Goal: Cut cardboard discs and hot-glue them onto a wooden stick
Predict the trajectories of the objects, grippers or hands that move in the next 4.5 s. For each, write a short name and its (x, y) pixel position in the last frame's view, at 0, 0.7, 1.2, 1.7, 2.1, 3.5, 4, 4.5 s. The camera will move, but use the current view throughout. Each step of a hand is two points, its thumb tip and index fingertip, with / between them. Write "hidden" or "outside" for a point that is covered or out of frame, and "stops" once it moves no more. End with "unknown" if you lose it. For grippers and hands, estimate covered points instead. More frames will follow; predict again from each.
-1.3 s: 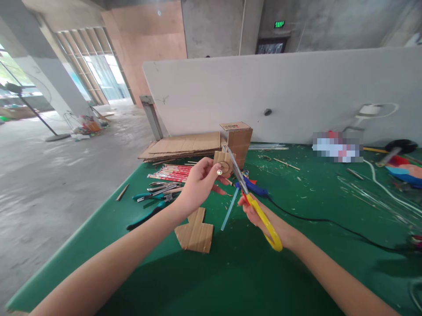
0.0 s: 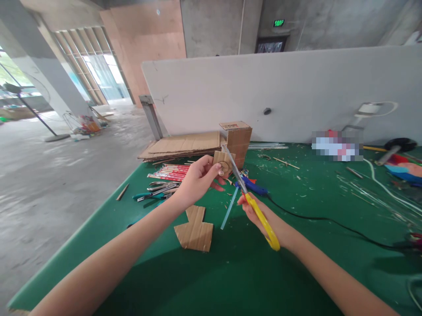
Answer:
left hand: (224, 164)/(218, 171) (226, 165)/(222, 167) (222, 165)/(221, 168) (225, 167)/(226, 168) (226, 166)/(224, 168) (224, 165)/(223, 169) (224, 167)/(224, 171) (223, 163)/(221, 169)

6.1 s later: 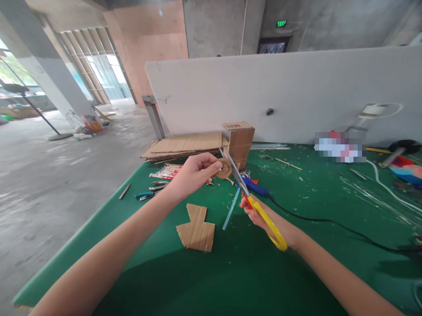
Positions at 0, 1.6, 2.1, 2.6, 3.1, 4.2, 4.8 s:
left hand: (223, 165)/(219, 170) (227, 172)/(229, 174) (224, 166)/(224, 169) (225, 167)/(223, 172) (225, 165)/(221, 171) stops

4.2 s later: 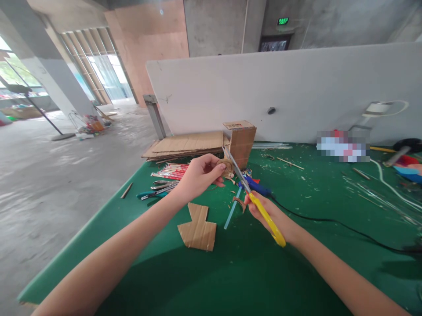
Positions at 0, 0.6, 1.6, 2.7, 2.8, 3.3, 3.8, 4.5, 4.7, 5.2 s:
left hand: (227, 166)/(223, 170) (225, 165)/(222, 168) (224, 165)/(216, 162) (232, 171)/(223, 170) (232, 171)/(224, 170) (231, 171)/(226, 168) (230, 172)/(225, 170) (226, 173)/(225, 170) (227, 170)/(226, 166) (229, 173)/(228, 168)

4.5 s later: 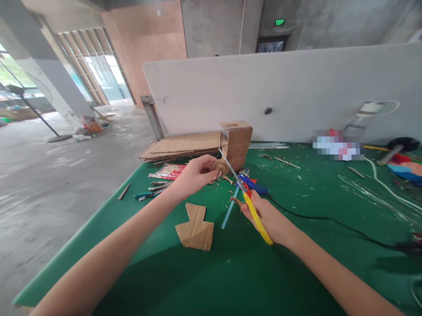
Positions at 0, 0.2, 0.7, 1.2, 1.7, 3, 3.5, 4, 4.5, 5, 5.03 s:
yellow-handled scissors: (246, 195) (247, 195) (246, 195) (247, 194) (246, 194) (246, 195) (245, 195) (238, 188) stops
small round cardboard piece: (220, 168) (220, 166) (222, 167) (220, 164) (220, 164) (220, 165) (219, 168) (216, 164) (209, 160) stops
left hand: (223, 173)/(221, 170) (223, 170)/(222, 166) (225, 173)/(225, 168) (222, 170)/(225, 164) (222, 168)/(224, 162) (222, 171)/(226, 166) (219, 172)/(226, 169) (216, 160)/(215, 160) (213, 159)/(213, 160) stops
right hand: (239, 206)/(245, 207) (242, 203)/(243, 205) (241, 204)/(241, 203) (242, 202)/(241, 203) (243, 202)/(240, 200) (239, 206)/(244, 205) (239, 206)/(245, 206) (230, 198)/(239, 197) (226, 194)/(235, 192) (229, 194)/(240, 194) (229, 194)/(240, 194)

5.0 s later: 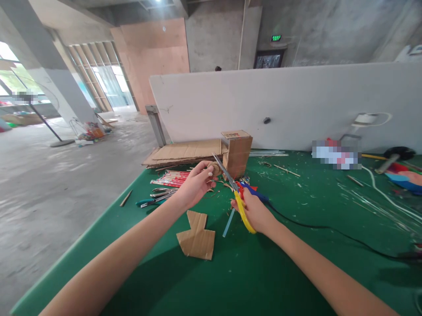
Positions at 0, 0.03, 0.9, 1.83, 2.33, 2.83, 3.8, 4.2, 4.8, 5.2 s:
left hand: (215, 168)/(213, 169) (215, 168)/(213, 169) (209, 167)/(209, 167) (207, 171)/(208, 170) (208, 170)/(209, 171) (216, 170)/(216, 171) (217, 167)/(213, 174) (211, 161)/(211, 169) (220, 174)/(217, 162) (219, 172)/(212, 163)

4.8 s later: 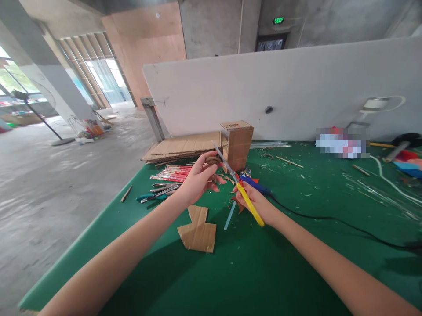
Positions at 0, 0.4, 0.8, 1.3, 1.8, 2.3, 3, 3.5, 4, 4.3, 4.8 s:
left hand: (220, 167)/(216, 154) (218, 164)/(211, 155) (218, 167)/(218, 162) (218, 163)/(214, 162) (217, 160)/(212, 161) (218, 161)/(213, 165) stops
right hand: (233, 193)/(236, 194) (236, 194)/(238, 192) (238, 198)/(246, 194) (241, 192)/(241, 188) (239, 195)/(238, 190) (242, 190)/(240, 192) (243, 191)/(239, 194) (238, 195)/(244, 197) (242, 195)/(245, 196) (239, 195)/(245, 197) (236, 196)/(243, 196)

